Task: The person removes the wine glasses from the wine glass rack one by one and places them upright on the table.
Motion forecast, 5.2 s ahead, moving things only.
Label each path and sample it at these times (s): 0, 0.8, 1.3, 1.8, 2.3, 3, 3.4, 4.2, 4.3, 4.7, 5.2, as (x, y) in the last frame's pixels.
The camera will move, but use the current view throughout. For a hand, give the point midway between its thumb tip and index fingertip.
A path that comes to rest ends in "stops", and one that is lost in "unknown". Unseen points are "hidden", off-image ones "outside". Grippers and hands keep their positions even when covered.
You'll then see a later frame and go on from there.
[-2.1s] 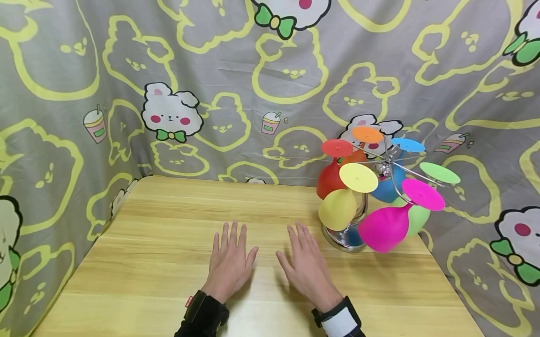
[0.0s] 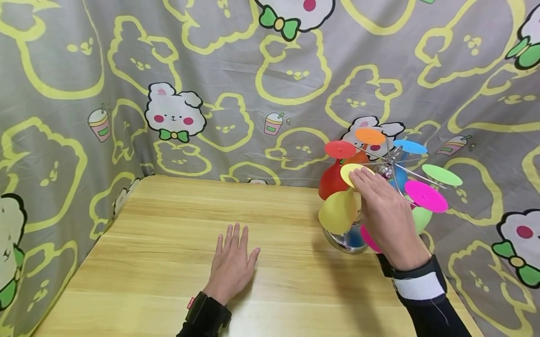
yellow plastic wine glass: (342, 205) (341, 189) (354, 193) (361, 203) (323, 235) (293, 241) (292, 227) (286, 227) (285, 227) (284, 227) (265, 218)
right hand: (361, 186) (365, 161) (379, 162) (392, 175) (365, 196) (318, 231) (302, 241) (286, 247) stops

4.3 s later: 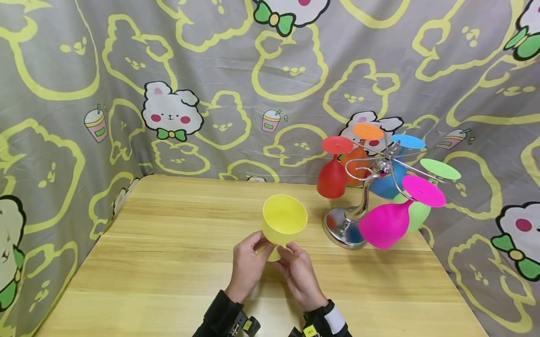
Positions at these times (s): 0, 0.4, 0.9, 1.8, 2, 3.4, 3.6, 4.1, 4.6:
yellow plastic wine glass: (283, 225) (282, 225) (262, 215) (186, 198) (177, 198) (152, 193) stops
left hand: (283, 239) (281, 239) (270, 232) (198, 212) (189, 211) (164, 208) (159, 208) (158, 218) (213, 228)
right hand: (284, 245) (283, 246) (286, 243) (322, 260) (319, 264) (317, 270) (318, 270) (314, 267) (302, 253)

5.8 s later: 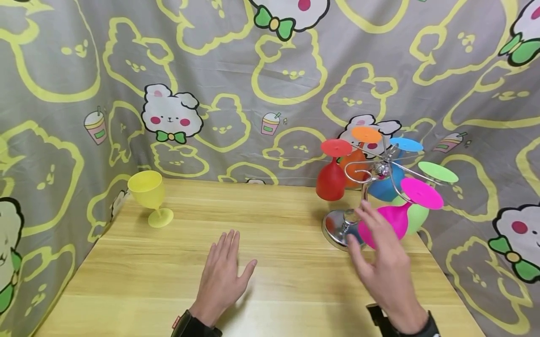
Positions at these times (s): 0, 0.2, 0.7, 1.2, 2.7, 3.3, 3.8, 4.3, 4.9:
magenta plastic wine glass: (395, 218) (395, 218) (390, 222) (388, 226) (378, 206) (398, 220) (394, 250) (327, 259) (291, 248)
right hand: (359, 222) (400, 207) (423, 197) (425, 195) (420, 177) (447, 190) (444, 223) (371, 243) (318, 256)

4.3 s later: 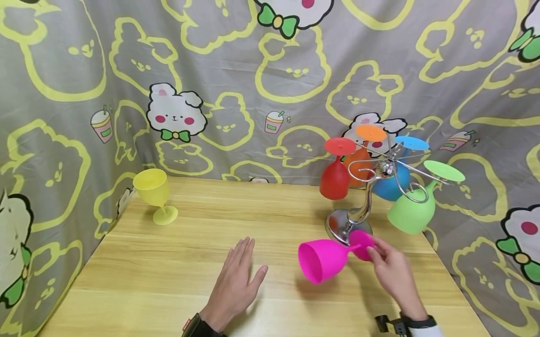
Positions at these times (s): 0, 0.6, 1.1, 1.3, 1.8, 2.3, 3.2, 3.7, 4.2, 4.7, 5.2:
magenta plastic wine glass: (331, 258) (294, 247) (284, 251) (282, 247) (277, 245) (277, 245) (243, 225) (215, 205) (192, 194) (190, 194) (184, 192)
left hand: (264, 254) (273, 255) (290, 260) (291, 262) (279, 256) (280, 255) (248, 239) (216, 217) (204, 206) (200, 206) (195, 204)
right hand: (375, 243) (322, 255) (299, 262) (292, 262) (287, 260) (287, 260) (326, 247) (331, 253) (332, 255) stops

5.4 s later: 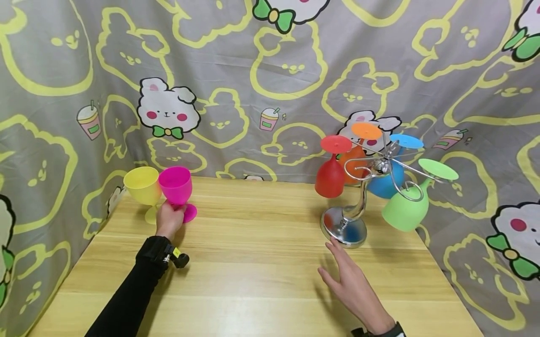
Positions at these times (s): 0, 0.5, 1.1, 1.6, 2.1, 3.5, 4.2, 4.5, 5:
green plastic wine glass: (410, 203) (410, 203) (410, 203) (410, 203) (410, 203) (410, 203) (405, 200) (411, 206) (417, 213)
left hand: (188, 204) (188, 210) (222, 233) (250, 246) (252, 249) (256, 256) (259, 258) stops
right hand: (329, 256) (328, 256) (320, 258) (312, 256) (314, 254) (472, 162) (448, 169) (450, 173) (458, 178)

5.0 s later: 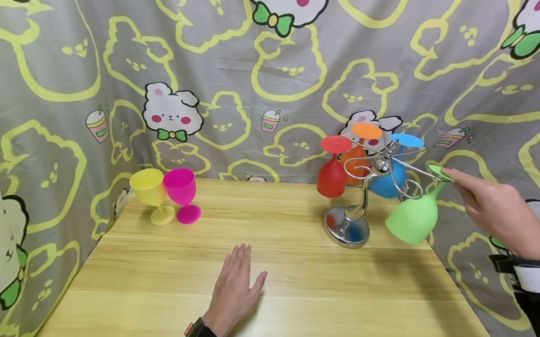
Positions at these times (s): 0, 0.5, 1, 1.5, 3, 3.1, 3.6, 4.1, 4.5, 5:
green plastic wine glass: (418, 212) (401, 196) (409, 188) (424, 211) (313, 242) (308, 238) (297, 231) (287, 237) (284, 241) (281, 240)
right hand: (457, 176) (441, 162) (453, 153) (478, 178) (347, 240) (341, 240) (310, 249) (294, 253) (289, 254) (286, 254)

